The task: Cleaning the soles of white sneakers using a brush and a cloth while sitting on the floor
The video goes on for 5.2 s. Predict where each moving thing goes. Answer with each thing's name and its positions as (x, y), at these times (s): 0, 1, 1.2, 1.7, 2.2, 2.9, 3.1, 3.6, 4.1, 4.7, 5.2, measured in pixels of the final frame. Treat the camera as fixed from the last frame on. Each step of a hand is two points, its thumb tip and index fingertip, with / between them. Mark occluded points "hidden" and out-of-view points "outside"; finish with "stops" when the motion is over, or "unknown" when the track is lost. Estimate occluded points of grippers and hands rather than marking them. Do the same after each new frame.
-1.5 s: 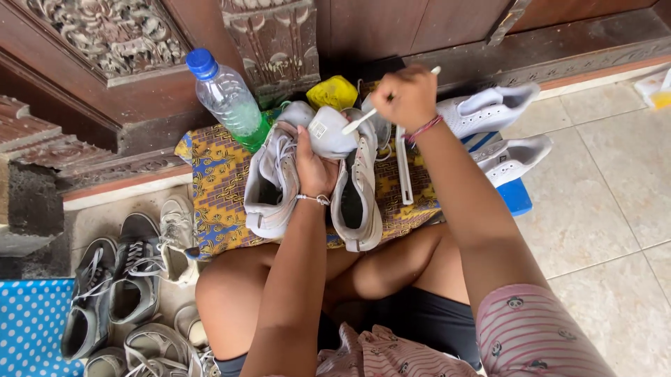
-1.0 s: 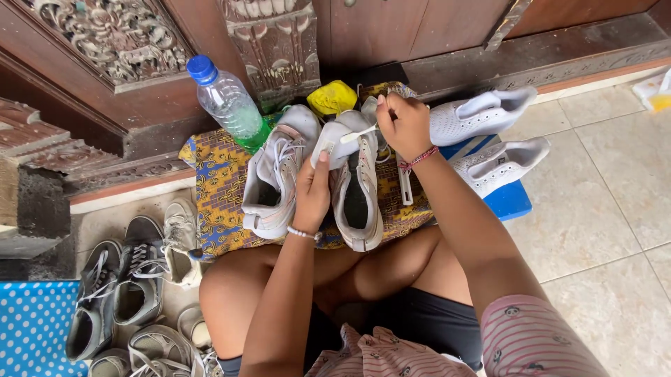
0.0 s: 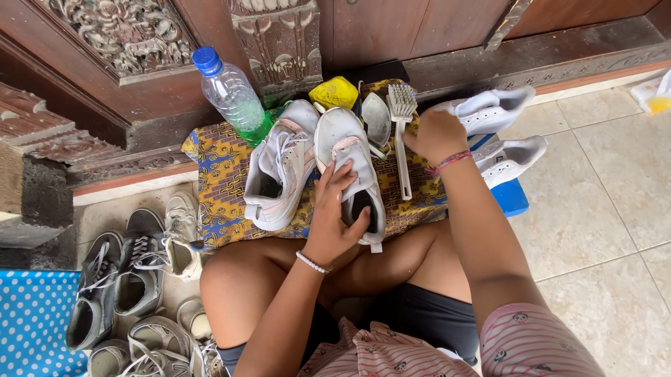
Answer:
white sneaker without laces: (349, 170) (345, 163) (345, 163) (347, 162) (352, 165) (351, 168) (349, 164) (344, 147) stops
white scrub brush with handle: (402, 131) (388, 124) (379, 124) (374, 109) (351, 142) (358, 158) (350, 125) (348, 104) (330, 94) (337, 110) (336, 114)
left hand: (368, 209)/(357, 179) (339, 191)/(354, 161) (340, 190)/(352, 165) (343, 188)/(356, 166) (349, 189)/(363, 172) (348, 190)/(362, 181) (349, 189)/(363, 177) (338, 161)/(351, 132) (335, 161)/(311, 120) (338, 162)/(323, 123) (337, 159)/(337, 138)
right hand: (406, 130)/(425, 133) (411, 147)/(403, 127) (390, 147)/(387, 131) (413, 130)/(389, 117) (378, 153)/(366, 155) (380, 179)/(364, 163) (364, 150)/(355, 133) (372, 125)/(354, 107) (345, 109)/(335, 100) (357, 121)/(344, 113) (359, 126)/(344, 119)

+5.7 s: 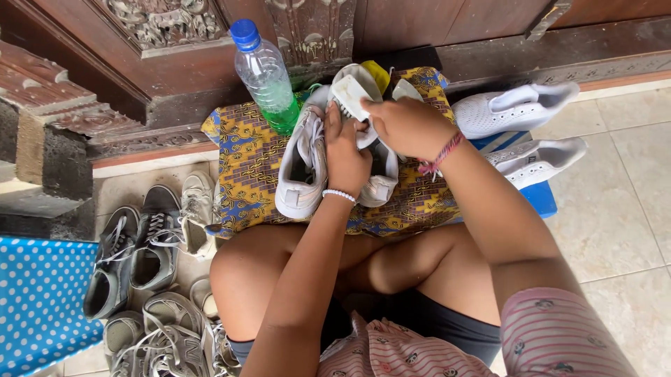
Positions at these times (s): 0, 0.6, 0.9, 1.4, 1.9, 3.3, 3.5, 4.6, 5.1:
white sneaker without laces: (365, 136) (367, 137) (366, 138) (364, 137) (364, 139) (368, 136) (365, 136) (376, 129) (362, 141)
white scrub brush with handle: (356, 101) (358, 101) (359, 87) (355, 78) (352, 79) (363, 80) (359, 76) (418, 102) (394, 138)
left hand: (359, 144)/(362, 131) (359, 148)/(363, 132) (358, 148)/(364, 131) (357, 148)/(361, 134) (359, 150)/(362, 133) (358, 152)/(364, 134) (358, 144)/(363, 131) (396, 175)/(378, 168) (377, 184)/(361, 190)
right hand: (377, 113)/(362, 111) (382, 121)/(366, 107) (379, 103)/(365, 89) (369, 98)/(357, 86) (368, 96)/(356, 86) (381, 95)/(368, 84) (379, 93)/(364, 79) (439, 124)/(426, 98) (424, 163)/(399, 141)

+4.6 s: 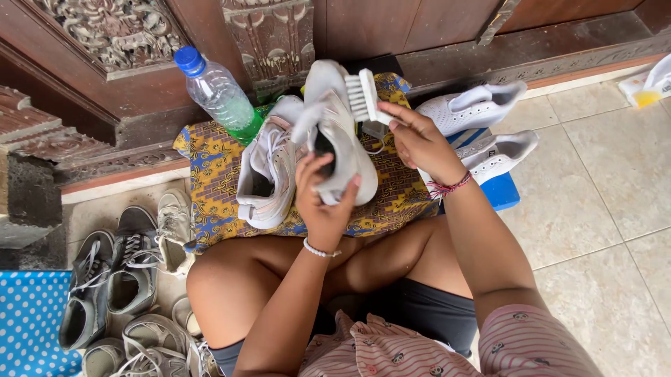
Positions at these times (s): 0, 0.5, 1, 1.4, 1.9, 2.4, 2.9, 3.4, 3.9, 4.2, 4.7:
white sneaker without laces: (335, 134) (326, 146) (316, 142) (332, 143) (333, 143) (332, 144) (315, 122) (317, 129) (322, 129) (320, 125) (315, 129)
white scrub brush with handle: (373, 107) (353, 141) (332, 127) (341, 101) (362, 149) (337, 91) (323, 149) (321, 97) (316, 84) (324, 140) (306, 97)
left hand: (358, 176)/(340, 170) (343, 186)/(329, 193) (305, 153)/(313, 168) (312, 155)/(322, 150) (316, 158)/(312, 144) (322, 171)/(329, 172) (334, 152)/(319, 133) (331, 136)/(327, 128) (337, 148)/(335, 135) (332, 146)/(313, 130) (306, 127)/(317, 123)
right hand: (394, 126)/(381, 103) (382, 163)/(359, 144) (360, 152)/(336, 128) (364, 121)/(344, 100) (385, 150)/(360, 132) (355, 108)/(336, 91) (354, 170)/(328, 144) (340, 124)/(326, 95) (332, 115)/(322, 88) (345, 173)/(330, 139) (318, 132)/(311, 100)

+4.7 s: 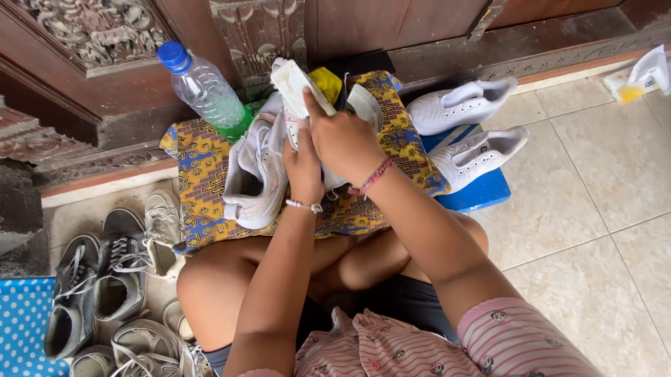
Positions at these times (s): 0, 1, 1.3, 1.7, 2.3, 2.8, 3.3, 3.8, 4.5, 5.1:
white sneaker without laces: (309, 126) (318, 128) (316, 127) (318, 125) (316, 121) (315, 117) (311, 122) (316, 123) (310, 124) (323, 123)
white scrub brush with handle: (300, 92) (324, 100) (310, 86) (310, 76) (315, 102) (324, 128) (290, 81) (309, 100) (301, 94) (325, 125)
left hand: (300, 124)/(311, 119) (312, 119)/(303, 103) (310, 121)/(299, 107) (313, 123)/(299, 108) (310, 124)/(297, 107) (312, 133)/(296, 112) (317, 129)/(305, 107) (315, 129)/(299, 111) (316, 133)/(303, 112) (317, 134)/(307, 110)
right hand: (313, 128)/(305, 96) (341, 131)/(333, 98) (331, 121)/(318, 90) (327, 105)/(318, 76) (334, 139)/(323, 103) (349, 156)/(332, 125) (314, 124)/(300, 86) (335, 131)/(319, 100) (322, 136)/(313, 94) (345, 157)/(335, 124)

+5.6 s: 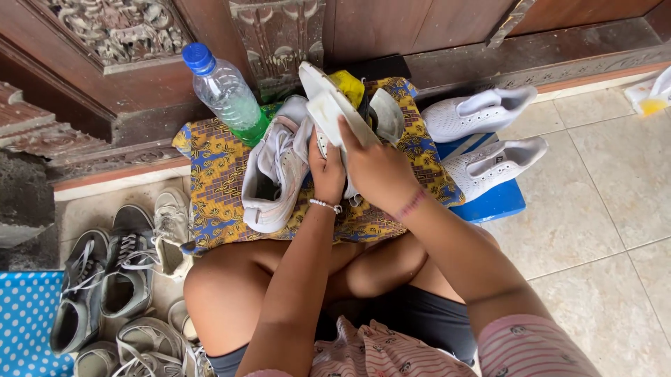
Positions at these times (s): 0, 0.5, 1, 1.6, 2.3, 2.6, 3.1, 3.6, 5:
white sneaker without laces: (335, 128) (332, 125) (342, 122) (347, 124) (347, 126) (337, 130) (347, 126) (335, 128) (348, 133)
white scrub brush with handle: (331, 119) (316, 80) (354, 130) (357, 158) (350, 152) (332, 99) (350, 152) (311, 75) (388, 111)
left hand: (330, 139)/(317, 117) (337, 141)/(335, 119) (327, 136)/(339, 124) (325, 139)/(339, 130) (324, 141)/(341, 140) (330, 134)/(346, 133) (322, 141)/(341, 138) (329, 144)/(340, 137) (345, 167)/(321, 147)
right hand: (358, 155)/(343, 118) (340, 119)/(326, 79) (374, 163)/(362, 130) (383, 187)/(366, 153) (375, 185)/(362, 148) (352, 135)/(340, 98) (375, 185)/(359, 152) (331, 112)/(320, 75) (408, 137)/(394, 108)

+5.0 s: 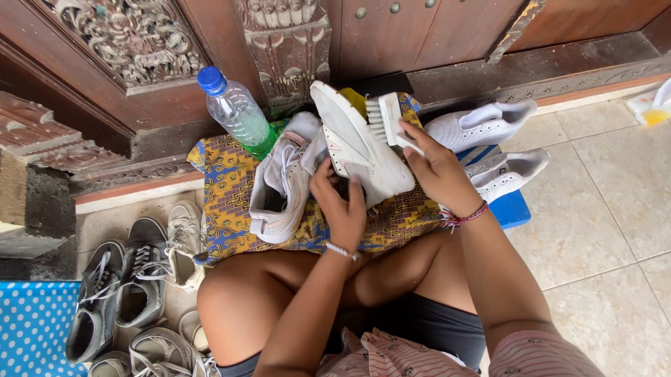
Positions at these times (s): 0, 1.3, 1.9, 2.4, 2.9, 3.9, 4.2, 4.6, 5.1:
white scrub brush with handle: (392, 126) (402, 125) (418, 123) (382, 109) (377, 147) (373, 158) (375, 133) (365, 158) (352, 130)
left hand: (352, 178)/(330, 160) (375, 172)/(334, 153) (350, 159)/(348, 137) (373, 164)/(347, 139) (359, 166)/(349, 146) (358, 169)/(350, 147) stops
right hand: (411, 150)/(398, 123) (406, 158)/(406, 132) (439, 145)/(427, 126) (396, 131)/(384, 113) (394, 177)/(381, 148) (400, 180)/(378, 154) (397, 158)/(377, 132) (392, 186)/(373, 159) (374, 151)/(357, 132)

